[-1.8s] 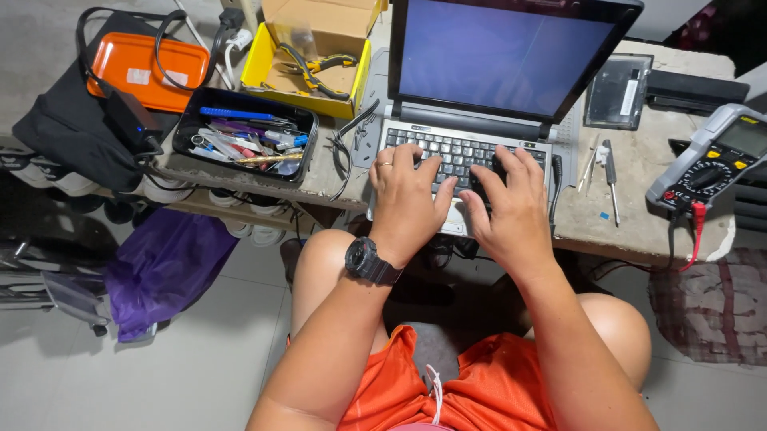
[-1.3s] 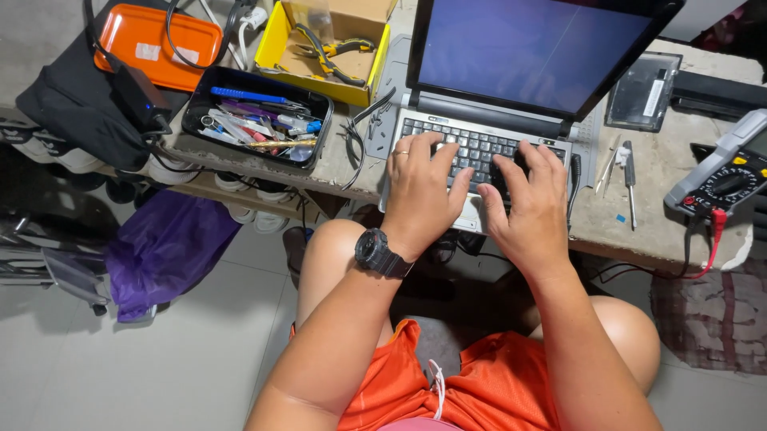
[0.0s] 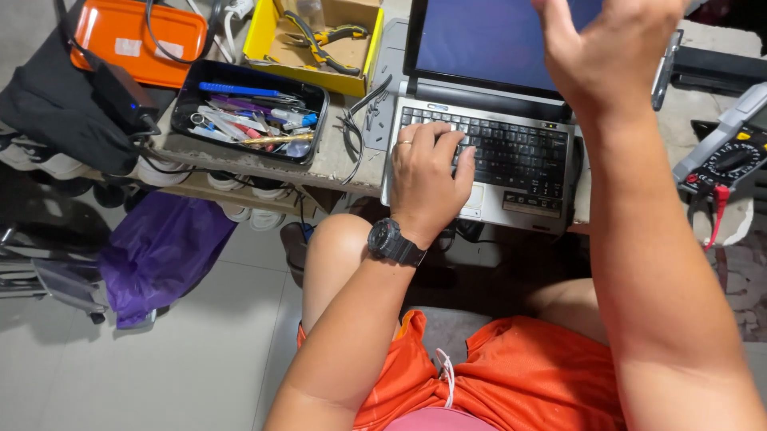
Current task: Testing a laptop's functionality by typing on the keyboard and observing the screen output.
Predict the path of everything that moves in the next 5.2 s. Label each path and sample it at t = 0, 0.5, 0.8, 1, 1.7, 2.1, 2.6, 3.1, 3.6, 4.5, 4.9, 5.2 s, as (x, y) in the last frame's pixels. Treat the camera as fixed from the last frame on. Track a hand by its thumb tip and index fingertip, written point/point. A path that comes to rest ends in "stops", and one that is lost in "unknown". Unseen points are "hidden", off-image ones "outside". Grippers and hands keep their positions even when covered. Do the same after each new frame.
left hand: (468, 151)/(462, 137) (469, 151)/(462, 139) (468, 151)/(461, 139) (468, 151)/(462, 138) (466, 151)/(460, 140) (468, 150)/(461, 139) (465, 152)/(461, 139) (469, 152)/(462, 143) (508, 167)/(504, 156) (485, 162)/(479, 137) (481, 164)/(468, 139) (482, 166)/(467, 142)

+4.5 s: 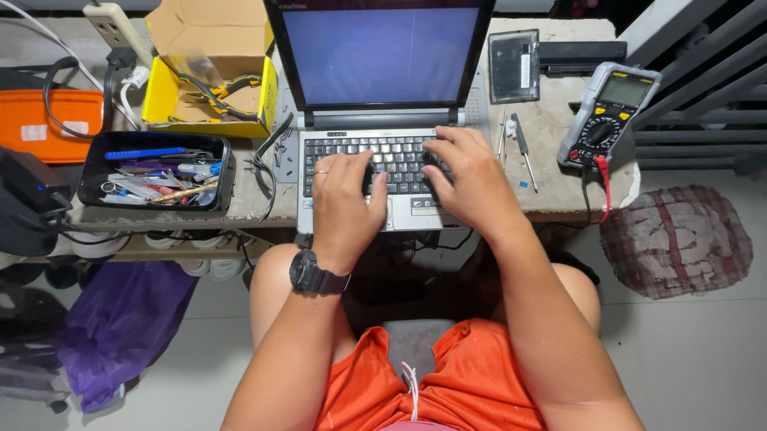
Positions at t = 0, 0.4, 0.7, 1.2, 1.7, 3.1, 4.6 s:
left hand: (382, 175)/(372, 153) (381, 178)/(365, 158) (383, 179)/(366, 160) (384, 178)/(367, 162) (378, 175)/(369, 166) (366, 182)/(348, 162) (435, 199)/(438, 196)
right hand: (427, 167)/(423, 146) (407, 175)/(402, 147) (403, 175)/(404, 132) (397, 180)/(408, 161) (406, 173)/(409, 153) (410, 166)/(411, 151) (437, 164)/(436, 149)

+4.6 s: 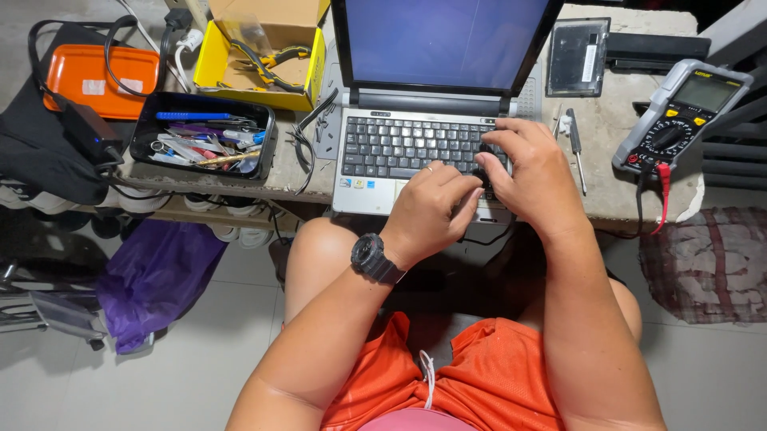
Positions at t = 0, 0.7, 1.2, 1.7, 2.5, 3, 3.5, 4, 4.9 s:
left hand: (476, 190)/(480, 187) (440, 172)/(443, 170) (410, 155)/(413, 155) (411, 148)/(399, 174) (403, 146)/(411, 144) (410, 153)/(406, 157) (410, 157)/(407, 160) (394, 150)/(403, 141) (371, 164)/(405, 147)
right hand: (482, 154)/(482, 138) (463, 155)/(461, 140) (468, 149)/(462, 144) (499, 122)/(493, 145) (464, 139)/(453, 137) (465, 140)/(455, 139) (463, 141)/(455, 140) (461, 143)/(453, 139) (461, 147)/(453, 143)

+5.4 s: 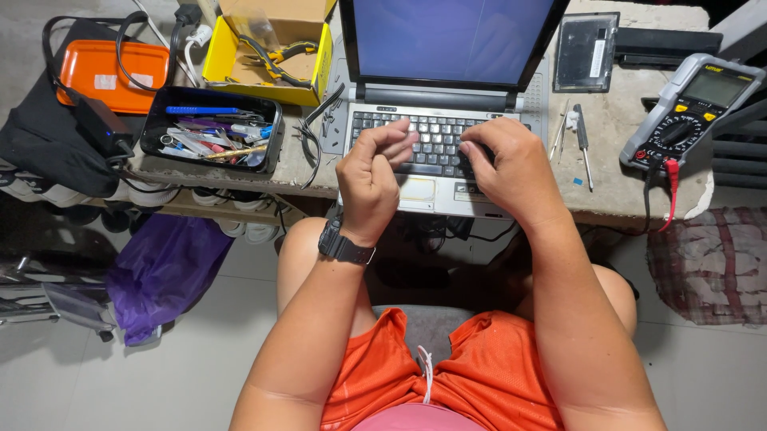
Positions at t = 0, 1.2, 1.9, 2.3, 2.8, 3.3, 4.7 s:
left hand: (377, 159)/(406, 141) (373, 156)/(402, 127) (393, 140)/(404, 134) (398, 142)/(402, 133) (402, 145)/(386, 130) (406, 147)/(391, 131) (408, 154)/(396, 137)
right hand: (467, 141)/(458, 136) (465, 146)/(457, 140) (464, 147)/(458, 142) (467, 140)/(465, 135) (473, 127)/(475, 124) (472, 128)/(475, 125) (469, 130)/(473, 130)

